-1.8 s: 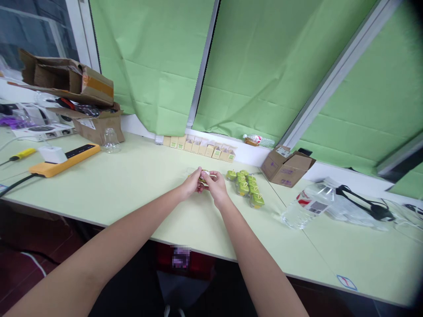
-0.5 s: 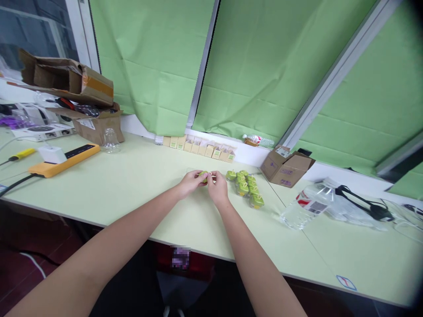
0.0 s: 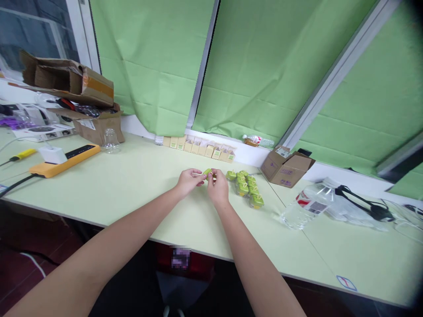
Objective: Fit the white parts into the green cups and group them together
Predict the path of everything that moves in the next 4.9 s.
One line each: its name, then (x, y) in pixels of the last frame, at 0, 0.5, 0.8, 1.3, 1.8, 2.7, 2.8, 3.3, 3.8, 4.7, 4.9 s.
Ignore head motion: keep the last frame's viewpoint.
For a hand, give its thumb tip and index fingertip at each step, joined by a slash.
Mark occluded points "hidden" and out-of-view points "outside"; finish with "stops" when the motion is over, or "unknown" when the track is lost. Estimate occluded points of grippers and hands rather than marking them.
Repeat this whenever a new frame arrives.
left hand: (209, 175)/(202, 173) (210, 174)/(212, 175) (210, 174)/(209, 178) (210, 175)/(211, 175) (210, 175)/(208, 177) (209, 174)/(208, 177) (209, 174)/(207, 177) (210, 174)/(206, 176) (209, 175)/(205, 175) (208, 174)/(206, 172) (208, 174)/(208, 172)
right hand: (210, 174)/(209, 174) (210, 174)/(209, 173) (210, 174)/(208, 173) (210, 173)/(209, 171) (212, 172)/(211, 170) (211, 172)/(210, 170) (212, 172)/(210, 170) (212, 172)/(211, 169) (212, 171)/(211, 169) (216, 170)/(215, 170) (219, 170)/(218, 171)

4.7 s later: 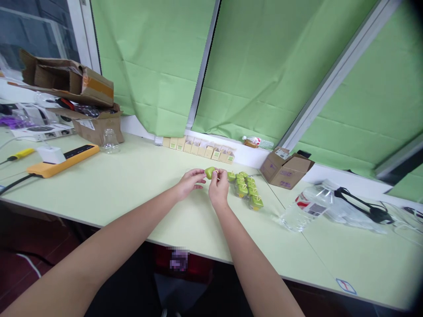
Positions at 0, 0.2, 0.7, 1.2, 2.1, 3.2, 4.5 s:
small green cup: (210, 173) (213, 172) (215, 172) (217, 175) (201, 181) (199, 184) hidden
left hand: (207, 175)/(206, 173) (207, 175)/(207, 173) (210, 176)/(211, 173) (187, 174)/(187, 162) (201, 194)/(203, 183) (204, 192)/(204, 185) (170, 164)/(174, 163)
right hand: (215, 172)/(214, 172) (218, 171)/(217, 172) (220, 171)/(220, 173) (224, 173)/(223, 175) (206, 177)/(204, 179) (204, 181)/(201, 182) (227, 176)/(226, 172)

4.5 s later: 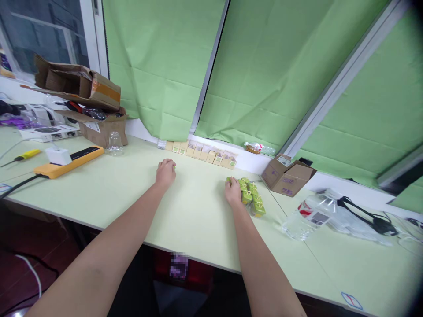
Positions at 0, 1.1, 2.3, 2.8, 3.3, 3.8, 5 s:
small green cup: (229, 181) (217, 186) (209, 186) (209, 185) (209, 185) (207, 185) (203, 184)
left hand: (173, 168)/(177, 166) (201, 188)/(200, 178) (204, 191)/(212, 184) (204, 191)/(212, 183) (203, 192)/(215, 183) (204, 193)/(217, 182) (203, 191)/(210, 181)
right hand: (229, 182)/(227, 177) (220, 178)/(224, 177) (206, 189)/(205, 184) (207, 187)/(206, 183) (204, 188)/(205, 186) (206, 188)/(203, 189) (208, 192)/(203, 188)

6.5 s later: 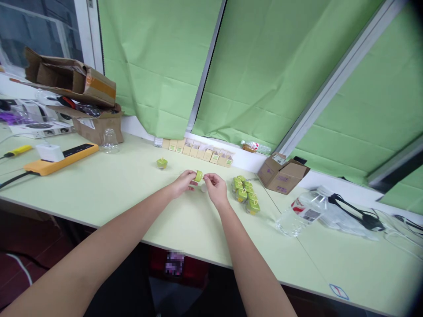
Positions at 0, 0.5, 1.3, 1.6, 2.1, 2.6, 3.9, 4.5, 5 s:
small green cup: (199, 177) (201, 178) (201, 179) (203, 177) (214, 177) (202, 181) (197, 190) stops
left hand: (198, 176)/(197, 175) (204, 178)/(204, 177) (204, 181)/(204, 178) (204, 180)/(202, 179) (192, 171)/(195, 168) (195, 168)/(193, 168) (190, 167)/(189, 171) (193, 169)/(190, 171) (194, 168)/(191, 171)
right hand: (205, 177)/(204, 177) (207, 177)/(205, 177) (205, 178)/(204, 179) (202, 177)/(203, 176) (211, 174)/(212, 169) (198, 183)/(202, 179) (168, 181)/(167, 175) (176, 174)/(174, 181) (172, 178)/(171, 186)

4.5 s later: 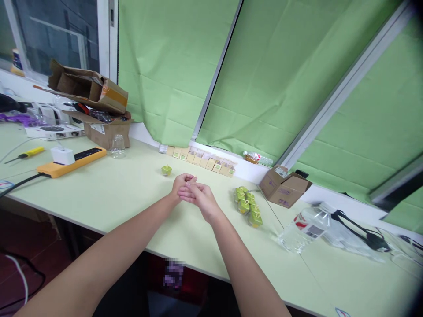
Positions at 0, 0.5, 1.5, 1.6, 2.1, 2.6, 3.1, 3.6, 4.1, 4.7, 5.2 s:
small white part: (209, 198) (209, 198) (203, 187) (204, 187) (205, 186) (205, 186) (205, 186) (206, 186) (208, 187) (207, 190) hidden
left hand: (197, 178)/(194, 179) (198, 177)/(194, 179) (203, 188)/(205, 181) (204, 189)/(206, 182) (204, 187)/(207, 185) (205, 187)/(208, 187) (204, 187)/(207, 186) (203, 186)/(205, 186) (203, 186)/(206, 186) (201, 204)/(208, 194) (203, 201)/(206, 197)
right hand: (183, 183)/(180, 190) (178, 187)/(176, 194) (205, 186)/(205, 187) (206, 186)/(206, 186) (207, 185)/(205, 186) (207, 185)/(206, 186) (207, 186)/(207, 187) (206, 186)/(206, 186) (209, 186)/(209, 187) (210, 188)/(208, 188) (206, 196)/(201, 197)

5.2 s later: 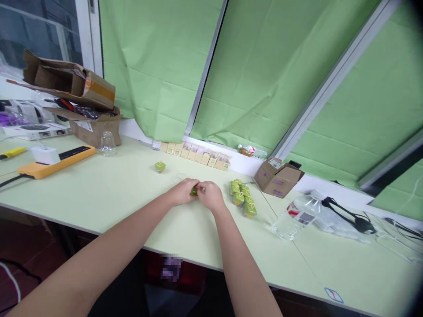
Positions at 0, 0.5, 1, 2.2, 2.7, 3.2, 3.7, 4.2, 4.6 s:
small green cup: (194, 190) (194, 191) (194, 192) (197, 182) (198, 183) stops
left hand: (197, 196)/(200, 191) (196, 197)/(199, 194) (195, 197)/(201, 191) (192, 181)/(196, 181) (193, 182)/(198, 182) (195, 183)/(199, 183) (193, 184)/(199, 184) stops
right hand: (200, 190)/(196, 192) (200, 193)/(195, 195) (199, 194)/(194, 196) (198, 181)/(200, 181) (197, 182)/(201, 181) stops

